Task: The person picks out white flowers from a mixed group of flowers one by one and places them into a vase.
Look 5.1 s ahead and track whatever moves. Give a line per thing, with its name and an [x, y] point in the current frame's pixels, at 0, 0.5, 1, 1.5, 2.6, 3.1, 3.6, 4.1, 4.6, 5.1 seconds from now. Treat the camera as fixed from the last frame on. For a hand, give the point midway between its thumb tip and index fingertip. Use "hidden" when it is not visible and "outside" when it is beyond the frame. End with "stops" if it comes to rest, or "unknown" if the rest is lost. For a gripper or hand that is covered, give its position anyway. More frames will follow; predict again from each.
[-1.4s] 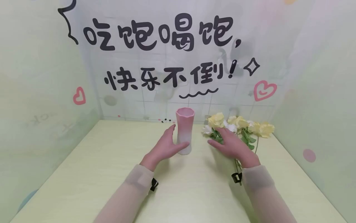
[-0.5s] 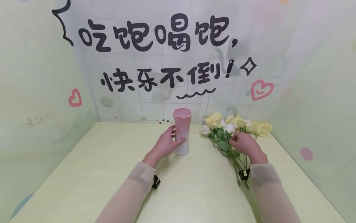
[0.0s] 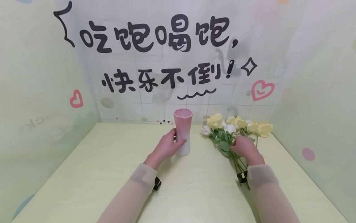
yellow flower: [219, 128] [218, 126] [226, 117] [243, 118] [237, 127] stops
white rose: [215, 139] [215, 139] [215, 139] [215, 139] [215, 139] [217, 139] [220, 138] [221, 138] [222, 136] [218, 130]
right hand: [229, 148] [229, 149] [227, 138] [244, 141] [225, 148] [224, 153] [223, 152] [224, 150] [222, 147] [216, 141]

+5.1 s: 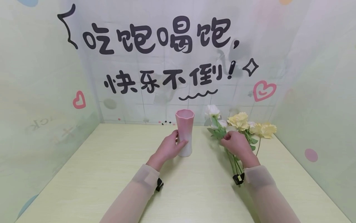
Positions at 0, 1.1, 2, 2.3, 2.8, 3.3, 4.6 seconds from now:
white rose: [220, 130] [219, 118] [226, 109] [235, 107] [254, 112] [253, 113] [193, 94]
right hand: [218, 142] [217, 130] [218, 124] [222, 121] [226, 114] [221, 115] [187, 108]

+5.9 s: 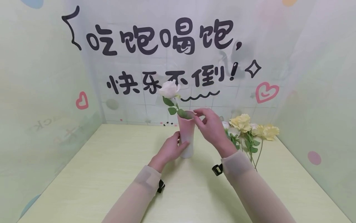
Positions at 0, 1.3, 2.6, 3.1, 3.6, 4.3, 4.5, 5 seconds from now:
white rose: [235, 138] [235, 138] [235, 138] [233, 140] [230, 140] [225, 135] [225, 133] [224, 128]
right hand: [189, 114] [215, 132] [230, 155] [229, 152] [228, 149] [222, 142] [221, 139] [220, 133]

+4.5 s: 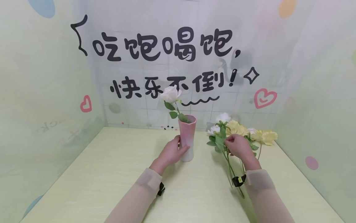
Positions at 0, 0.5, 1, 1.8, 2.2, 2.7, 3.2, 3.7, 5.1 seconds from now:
white rose: [225, 136] [224, 131] [223, 127] [222, 125] [222, 123] [222, 120] [221, 120] [222, 117] [218, 94]
right hand: [221, 142] [219, 137] [218, 134] [217, 133] [217, 131] [217, 129] [216, 129] [217, 127] [205, 102]

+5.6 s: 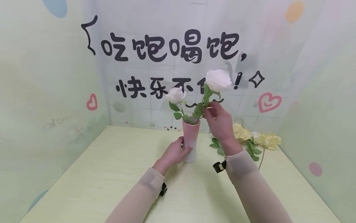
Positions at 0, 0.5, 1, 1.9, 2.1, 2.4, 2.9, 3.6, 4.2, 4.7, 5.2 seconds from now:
white rose: [207, 99] [195, 104] [194, 106] [190, 112] stops
right hand: [199, 107] [193, 115] [195, 118] [204, 132] [206, 135] [210, 136] [217, 140] [223, 155] [224, 162] stops

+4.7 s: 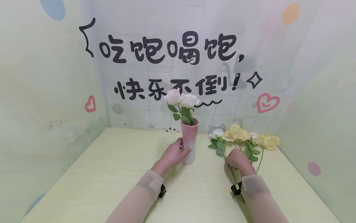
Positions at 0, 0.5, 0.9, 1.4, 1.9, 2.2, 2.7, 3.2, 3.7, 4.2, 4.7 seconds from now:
white rose: [223, 151] [223, 150] [223, 151] [223, 149] [223, 146] [222, 142] [221, 134] [221, 126] [221, 121] [221, 118] [220, 116]
right hand: [224, 161] [224, 162] [224, 161] [223, 160] [223, 157] [223, 155] [219, 149] [219, 142] [218, 138] [218, 137] [217, 136]

